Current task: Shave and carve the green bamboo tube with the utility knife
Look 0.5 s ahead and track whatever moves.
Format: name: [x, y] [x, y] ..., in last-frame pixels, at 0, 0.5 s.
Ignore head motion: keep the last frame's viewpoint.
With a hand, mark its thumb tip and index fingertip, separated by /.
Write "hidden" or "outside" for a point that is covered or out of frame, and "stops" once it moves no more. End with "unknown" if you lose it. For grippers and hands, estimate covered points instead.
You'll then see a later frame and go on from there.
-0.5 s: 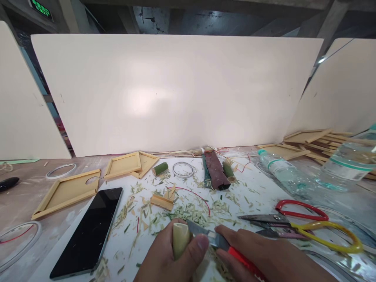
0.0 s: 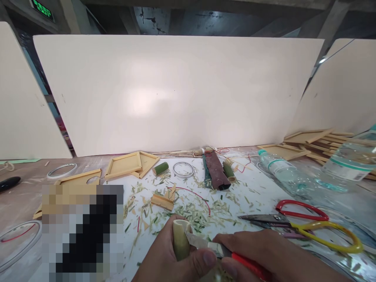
left hand: [214, 250]/[198, 235] [211, 229]/[196, 240]

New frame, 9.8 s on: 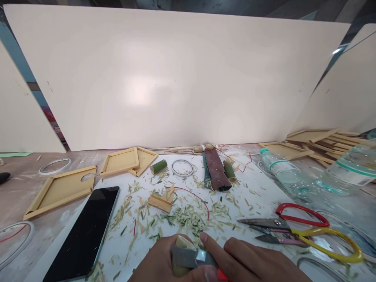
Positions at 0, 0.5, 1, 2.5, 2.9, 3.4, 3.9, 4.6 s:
green bamboo tube with shaved end: [183, 249] [186, 250] [183, 254] [186, 247] [183, 247] [192, 248] [193, 281] [186, 281]
red utility knife: hidden [223, 271] [219, 261] [220, 269] [228, 226] [224, 227] [227, 250] [213, 261]
left hand: [225, 273]/[196, 267] outside/[203, 264] [220, 251]/[200, 263] [223, 278]/[202, 264] [209, 238]/[193, 256] [206, 235]/[204, 254] outside/[205, 265] outside/[208, 280]

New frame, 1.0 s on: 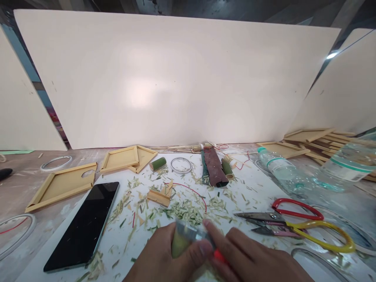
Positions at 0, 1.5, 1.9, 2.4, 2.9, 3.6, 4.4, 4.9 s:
green bamboo tube with shaved end: [179, 243] [182, 236] [180, 236] [188, 236] [188, 263] [182, 265] outside outside
red utility knife: [214, 250] [214, 256] [222, 215] [220, 218] [222, 238] [208, 249] outside outside
left hand: [215, 237]/[196, 252] [216, 261]/[198, 253] [204, 226]/[190, 245] [201, 223]/[200, 243] [215, 281]/[200, 251] [211, 279]/[203, 265] outside unknown
right hand: [224, 249]/[205, 219] [210, 265]/[200, 246] [226, 221]/[212, 198] [222, 227]/[207, 203] [226, 245]/[204, 219] [209, 256]/[190, 237] outside/[201, 261] outside/[210, 277]

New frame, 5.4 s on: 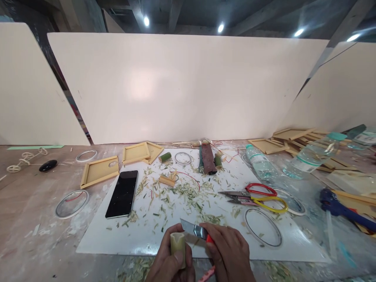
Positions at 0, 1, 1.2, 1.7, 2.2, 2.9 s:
green bamboo tube with shaved end: [177, 247] [182, 260] [184, 260] [181, 258] [179, 255] [178, 254]
red utility knife: [207, 236] [209, 244] [209, 252] [205, 261] [198, 266] [209, 248]
left hand: [182, 246]/[185, 227] [200, 269]/[192, 260] [201, 262]/[196, 257] [209, 275]/[194, 266] [203, 261]/[192, 263] [199, 247]/[191, 261]
right hand: [210, 243]/[199, 226] [212, 252]/[204, 234] [212, 260]/[200, 237] [206, 270]/[194, 245] [203, 276]/[192, 250] [213, 258]/[203, 233]

